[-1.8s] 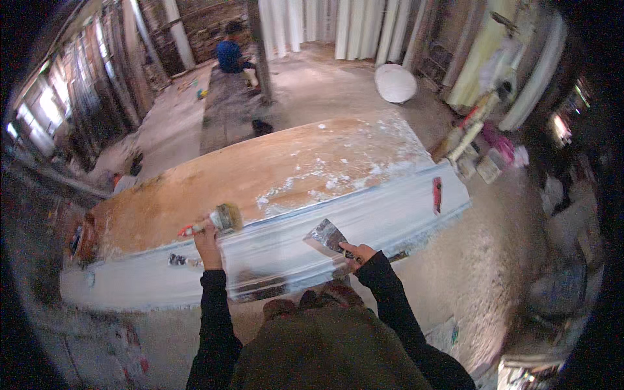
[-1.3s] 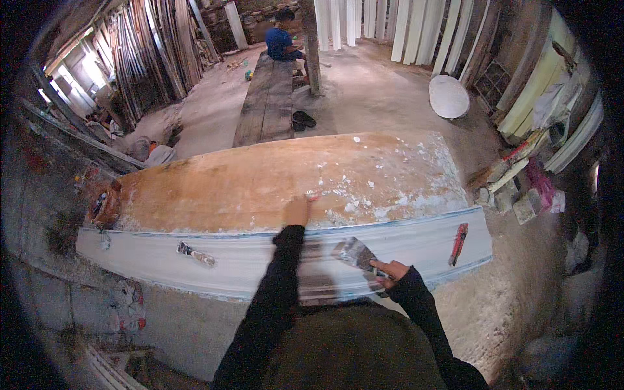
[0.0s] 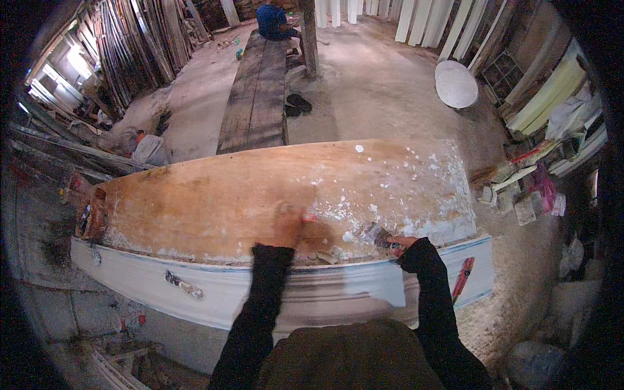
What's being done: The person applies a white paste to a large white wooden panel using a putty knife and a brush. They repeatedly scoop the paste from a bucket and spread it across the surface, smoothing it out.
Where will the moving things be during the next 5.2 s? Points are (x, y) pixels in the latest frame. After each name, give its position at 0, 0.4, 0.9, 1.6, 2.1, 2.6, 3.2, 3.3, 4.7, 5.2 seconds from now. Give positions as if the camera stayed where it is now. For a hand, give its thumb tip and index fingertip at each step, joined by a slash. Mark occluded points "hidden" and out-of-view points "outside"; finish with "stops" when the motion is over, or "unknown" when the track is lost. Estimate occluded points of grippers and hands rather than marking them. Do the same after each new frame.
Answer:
paintbrush with red-tipped handle: (293, 214) (315, 207) (252, 241) (256, 243) (251, 243) (252, 245) stops
metal putty knife: (378, 237) (403, 235) (325, 213) (328, 205) (325, 200) (331, 210) (328, 191) (327, 186) (329, 192) (322, 196)
left hand: (299, 215)/(298, 208) (319, 210)/(318, 203) (245, 242)/(244, 239) (247, 245)/(246, 243) (237, 248)/(239, 243) (242, 248)/(241, 243) (247, 249)/(244, 246) stops
right hand: (394, 251)/(391, 240) (413, 253)/(413, 241) (330, 231)/(327, 219) (332, 224)/(338, 221) (330, 221)/(334, 211) (327, 217)/(331, 214) (332, 213)/(329, 198) (331, 209)/(327, 194) (335, 215)/(334, 202) (325, 213)/(324, 199)

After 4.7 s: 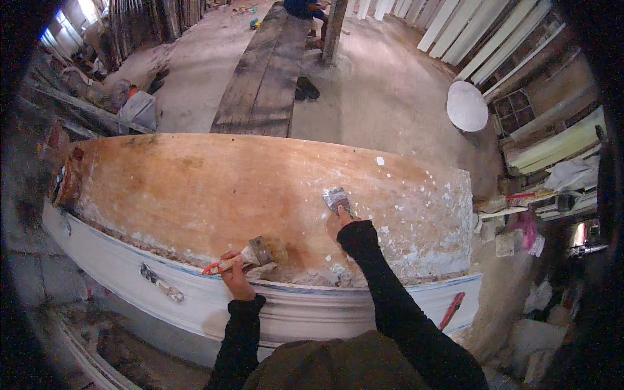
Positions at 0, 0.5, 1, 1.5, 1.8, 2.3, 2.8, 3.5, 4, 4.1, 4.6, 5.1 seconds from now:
paintbrush with red-tipped handle: (246, 255) (248, 254) (249, 253) (247, 254) (247, 254) (304, 146) (336, 142) (296, 174) (388, 232) (356, 224) (273, 268) (275, 261)
metal putty knife: (337, 201) (329, 204) (326, 205) (309, 167) (302, 151) (406, 227) (429, 249) (430, 252) (421, 258) (412, 259) (365, 229) (363, 225)
left hand: (237, 258)/(234, 253) (237, 257)/(234, 253) (239, 258)/(235, 253) (237, 257)/(234, 253) (237, 253)/(235, 250) (312, 156)/(310, 150) (345, 151)/(342, 147) (309, 184)/(307, 176) (391, 239)/(391, 229) (356, 229)/(356, 219) (273, 267)/(272, 262) (272, 263)/(272, 259)
right hand: (339, 227)/(340, 212) (330, 224)/(331, 208) (324, 222)/(325, 210) (308, 186)/(311, 175) (305, 170)/(308, 161) (412, 247)/(407, 233) (431, 271)/(431, 258) (433, 277)/(435, 262) (427, 286)/(429, 270) (414, 283)/(415, 267) (354, 248)/(358, 228) (357, 251)/(363, 234)

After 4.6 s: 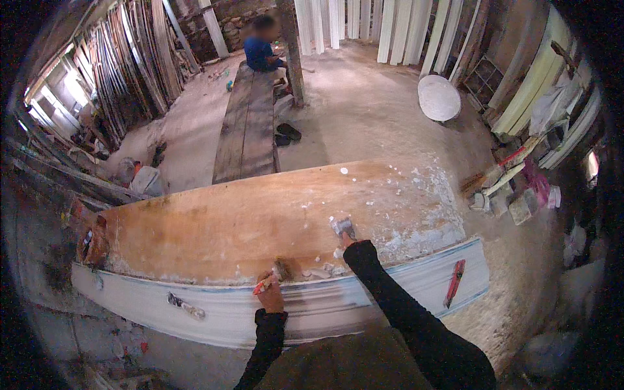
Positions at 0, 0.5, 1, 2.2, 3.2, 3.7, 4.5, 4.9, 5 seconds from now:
paintbrush with red-tipped handle: (273, 276) (273, 269) (270, 265) (269, 266) (268, 265) (265, 263) (259, 267) (270, 264) (268, 266)
metal putty knife: (344, 228) (341, 225) (323, 223) (323, 246) (358, 253) (360, 250) (339, 247) (368, 251) (365, 251)
left hand: (272, 275)/(272, 271) (271, 271)/(271, 268) (266, 266)/(267, 265) (265, 268)/(265, 264) (264, 265)/(265, 263) (261, 264)/(260, 260) (259, 265)/(259, 263) (267, 265)/(266, 264) (266, 265)/(266, 263)
right hand: (340, 247)/(338, 230) (342, 248)/(344, 233) (325, 243)/(327, 228) (326, 265)/(324, 253) (356, 267)/(356, 259) (371, 261)/(372, 256) (360, 260)/(361, 258) (379, 265)/(374, 259) (382, 263)/(373, 258)

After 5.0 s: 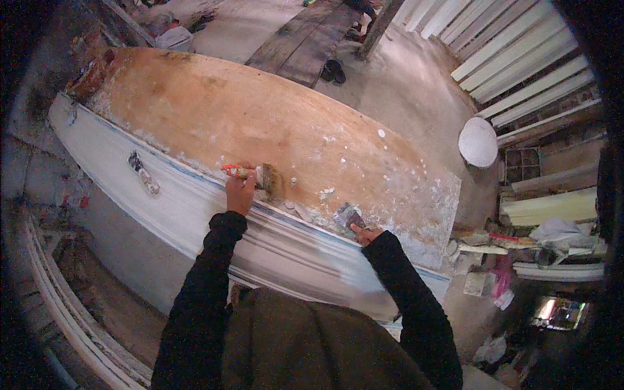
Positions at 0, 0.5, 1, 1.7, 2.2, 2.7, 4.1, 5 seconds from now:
paintbrush with red-tipped handle: (254, 175) (254, 175) (287, 166) (284, 164) (360, 203) (335, 205) (326, 145) (269, 169)
metal putty knife: (350, 218) (352, 214) (360, 189) (408, 235) (409, 233) (402, 232) (397, 230) (355, 210)
left hand: (253, 172)/(253, 170) (255, 172)/(257, 170) (291, 169)/(291, 164) (287, 173)/(286, 169) (360, 209)/(359, 202) (339, 210)/(339, 202) (333, 151)/(335, 141) (267, 166)/(267, 162)
right hand: (358, 241)/(353, 231) (350, 220)/(360, 225) (366, 215)/(361, 199) (402, 263)/(407, 246) (405, 262)/(410, 246) (396, 261)/(398, 244) (394, 260)/(397, 245) (350, 228)/(359, 214)

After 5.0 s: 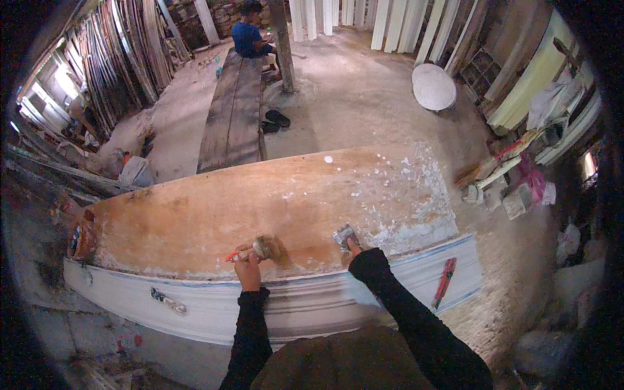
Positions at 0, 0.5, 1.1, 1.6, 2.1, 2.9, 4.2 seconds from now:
metal putty knife: (346, 238) (357, 233) (363, 228) (352, 221) (336, 207) (335, 207) (324, 207)
right hand: (351, 255)/(352, 239) (362, 258)/(361, 239) (366, 252)/(367, 235) (355, 241)/(357, 232) (341, 228)/(339, 216) (337, 226)/(336, 211) (328, 224)/(327, 211)

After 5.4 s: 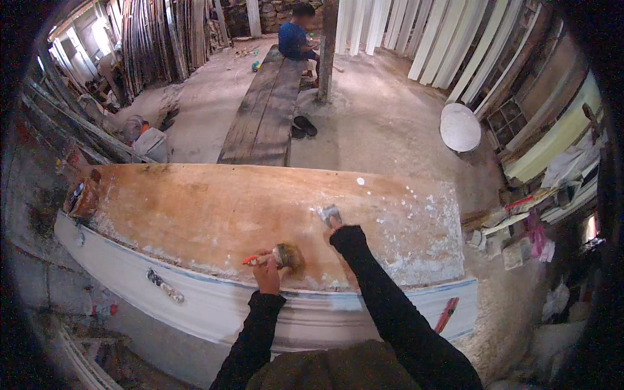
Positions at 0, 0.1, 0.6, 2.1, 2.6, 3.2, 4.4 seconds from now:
paintbrush with red-tipped handle: (275, 256) (279, 255) (278, 252) (338, 182) (364, 237) (292, 265) (297, 259)
metal putty knife: (331, 215) (331, 225) (328, 207) (416, 242) (383, 205) (374, 202) (373, 191)
left hand: (273, 255)/(270, 249) (275, 256)/(272, 249) (275, 253)/(274, 248) (344, 187)/(345, 182) (368, 243)/(368, 240) (293, 263)/(293, 260) (295, 259)/(292, 255)
right hand: (333, 236)/(333, 225) (332, 241)/(331, 230) (328, 222)/(327, 210) (415, 261)/(418, 247) (388, 220)/(387, 211) (378, 217)/(379, 213) (371, 202)/(372, 200)

